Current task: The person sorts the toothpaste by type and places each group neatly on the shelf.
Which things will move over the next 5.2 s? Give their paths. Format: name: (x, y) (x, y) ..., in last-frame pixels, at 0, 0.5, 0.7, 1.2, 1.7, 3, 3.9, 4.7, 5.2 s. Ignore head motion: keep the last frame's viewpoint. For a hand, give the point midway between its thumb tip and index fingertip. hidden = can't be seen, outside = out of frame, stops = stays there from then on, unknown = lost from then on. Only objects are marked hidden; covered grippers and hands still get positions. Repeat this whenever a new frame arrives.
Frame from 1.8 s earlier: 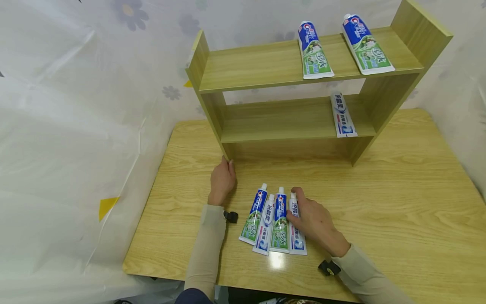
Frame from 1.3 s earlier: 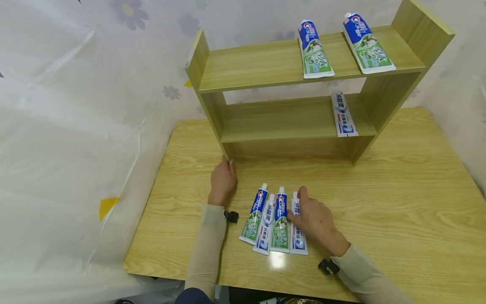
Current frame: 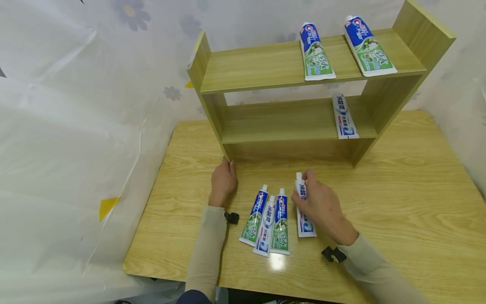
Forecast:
white toothpaste tube: (304, 206) (309, 186) (309, 175) (308, 154) (305, 135) (306, 119) stops
right hand: (300, 186) (307, 166) (308, 156) (307, 136) (306, 113) (304, 90) (315, 111) (297, 169) (289, 185)

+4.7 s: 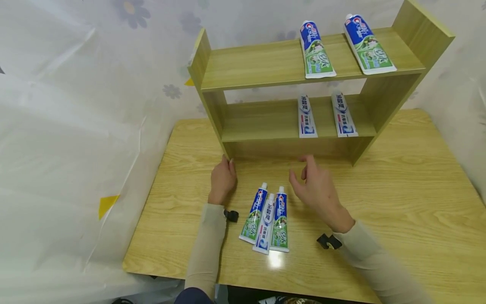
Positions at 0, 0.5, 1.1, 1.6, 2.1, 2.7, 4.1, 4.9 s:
blue and green toothpaste tube: (279, 220) (279, 220) (280, 220) (282, 221) (284, 222) (285, 217) (278, 128) (261, 52)
right hand: (297, 167) (289, 183) (282, 199) (282, 202) (284, 203) (282, 198) (277, 105) (261, 16)

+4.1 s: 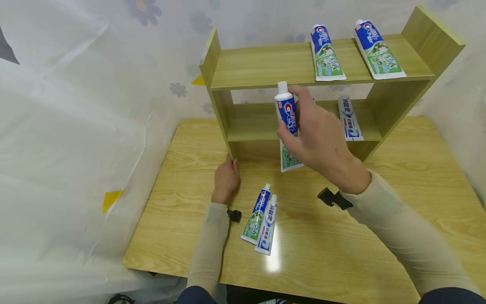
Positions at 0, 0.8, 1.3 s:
blue and green toothpaste tube: (289, 128) (274, 53) (275, 45)
right hand: (287, 106) (275, 18) (275, 13)

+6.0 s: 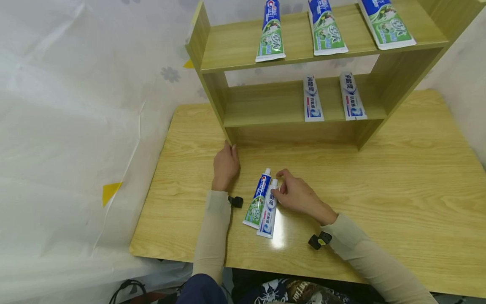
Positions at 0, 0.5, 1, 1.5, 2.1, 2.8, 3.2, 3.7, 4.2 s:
white toothpaste tube: (269, 209) (269, 210) (269, 210) (270, 210) (268, 205) (273, 184) (273, 167) (268, 144) (269, 121)
right hand: (276, 185) (271, 189) (269, 188) (267, 190) (267, 182) (271, 162) (271, 143) (269, 119) (269, 95)

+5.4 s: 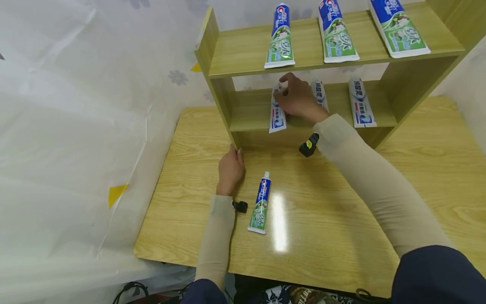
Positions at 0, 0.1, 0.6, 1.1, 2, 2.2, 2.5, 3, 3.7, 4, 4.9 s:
right hand: (281, 86) (280, 86) (281, 87) (289, 94) (281, 147) (279, 158) (275, 171) (268, 183) (261, 185) (260, 187) (264, 187)

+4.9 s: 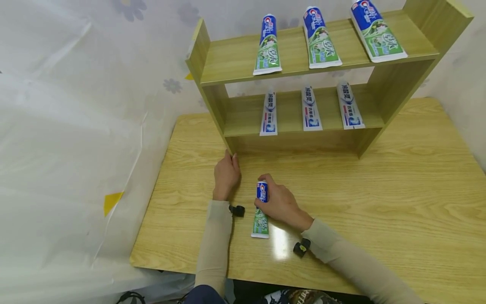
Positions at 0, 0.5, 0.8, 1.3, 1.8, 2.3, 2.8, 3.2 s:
blue and green toothpaste tube: (261, 208) (260, 206) (258, 201) (254, 179) (231, 136) (215, 62) (215, 47) hidden
right hand: (259, 190) (257, 187) (255, 182) (251, 158) (224, 107) (207, 26) (209, 8) unknown

